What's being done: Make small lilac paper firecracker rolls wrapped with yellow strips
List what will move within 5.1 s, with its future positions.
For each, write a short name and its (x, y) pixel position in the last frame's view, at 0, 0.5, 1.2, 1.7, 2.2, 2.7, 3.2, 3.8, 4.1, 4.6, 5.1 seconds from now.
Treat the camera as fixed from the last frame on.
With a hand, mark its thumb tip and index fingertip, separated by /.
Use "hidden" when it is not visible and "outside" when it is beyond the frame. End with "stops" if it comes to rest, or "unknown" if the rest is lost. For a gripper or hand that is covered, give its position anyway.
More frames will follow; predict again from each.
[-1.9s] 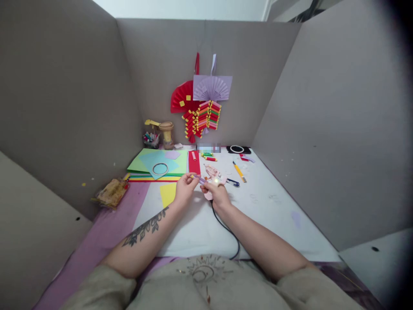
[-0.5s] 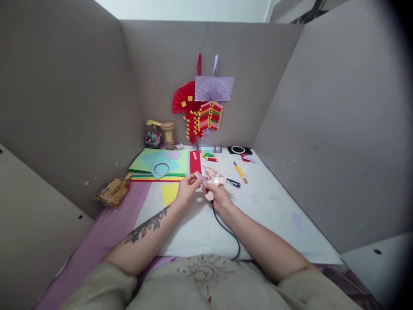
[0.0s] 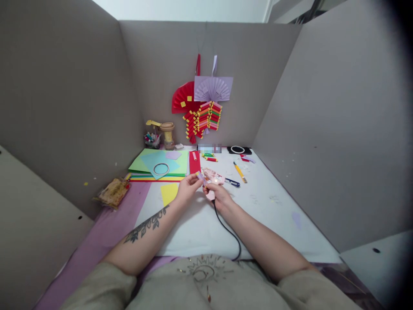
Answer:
pink hot glue gun: (214, 178) (214, 178) (214, 178) (213, 179) (213, 178) (216, 176) (215, 177) (217, 176) (220, 174) stops
left hand: (204, 181)/(203, 178) (199, 177)/(193, 168) (199, 178)/(195, 170) (204, 182)/(199, 173) (204, 181)/(200, 174) (201, 179)/(197, 173) (198, 179)/(194, 173) (198, 177)/(193, 175) (199, 178)/(198, 175) stops
right hand: (205, 184)/(206, 185) (204, 184)/(204, 181) (203, 184)/(204, 183) (203, 184)/(204, 178) (204, 184)/(205, 181) (207, 181)/(208, 179) (208, 184)/(208, 176) (208, 182)/(210, 179) stops

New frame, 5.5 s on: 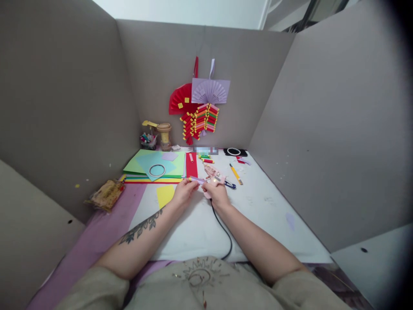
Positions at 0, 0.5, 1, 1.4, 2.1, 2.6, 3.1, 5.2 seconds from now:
lilac paper roll with yellow ends: (197, 181) (195, 180) (191, 179) (191, 179) (190, 179) (189, 177) (188, 175) (192, 176)
pink hot glue gun: (215, 176) (213, 179) (203, 184) (204, 184) (204, 184) (206, 185) (207, 185) hidden
left hand: (199, 182)/(197, 181) (196, 180)/(195, 179) (195, 182)/(193, 180) (195, 182)/(194, 180) (195, 182)/(194, 181) (193, 179)/(191, 179) (189, 178)/(189, 177) (193, 178)/(191, 177)
right hand: (204, 184)/(207, 180) (205, 183)/(206, 179) (200, 189)/(202, 190) stops

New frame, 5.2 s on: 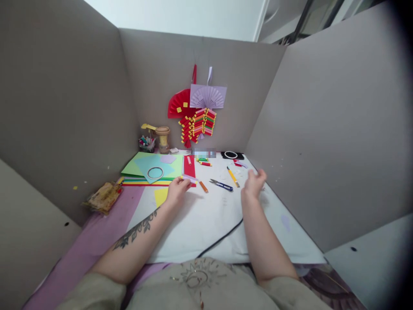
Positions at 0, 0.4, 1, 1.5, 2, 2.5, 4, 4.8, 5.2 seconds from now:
lilac paper roll with yellow ends: (190, 178) (195, 182) (198, 185) (199, 185) (199, 186) (198, 186) (197, 184) (198, 187) (197, 187)
left hand: (191, 180)/(189, 180) (196, 184)/(192, 181) (197, 187)/(195, 183) (199, 188)/(198, 186) (199, 189)/(199, 187) (199, 188)/(198, 187) (196, 184)/(192, 177) (200, 187)/(200, 184) (198, 191)/(197, 190)

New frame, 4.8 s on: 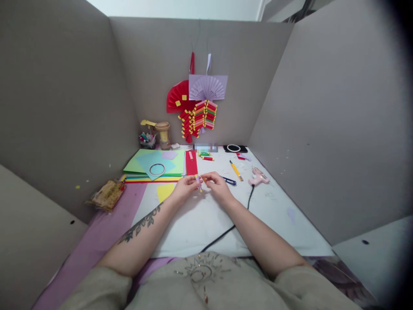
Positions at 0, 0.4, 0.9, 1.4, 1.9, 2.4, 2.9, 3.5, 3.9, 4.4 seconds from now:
right hand: (208, 183)/(202, 177) (206, 185)/(196, 179) (207, 184)/(197, 179) (207, 185)/(196, 181) (202, 185)/(204, 172) (204, 182)/(206, 173) (206, 181)/(208, 173) (206, 180)/(210, 174) (207, 181)/(210, 174) (212, 176)/(213, 177)

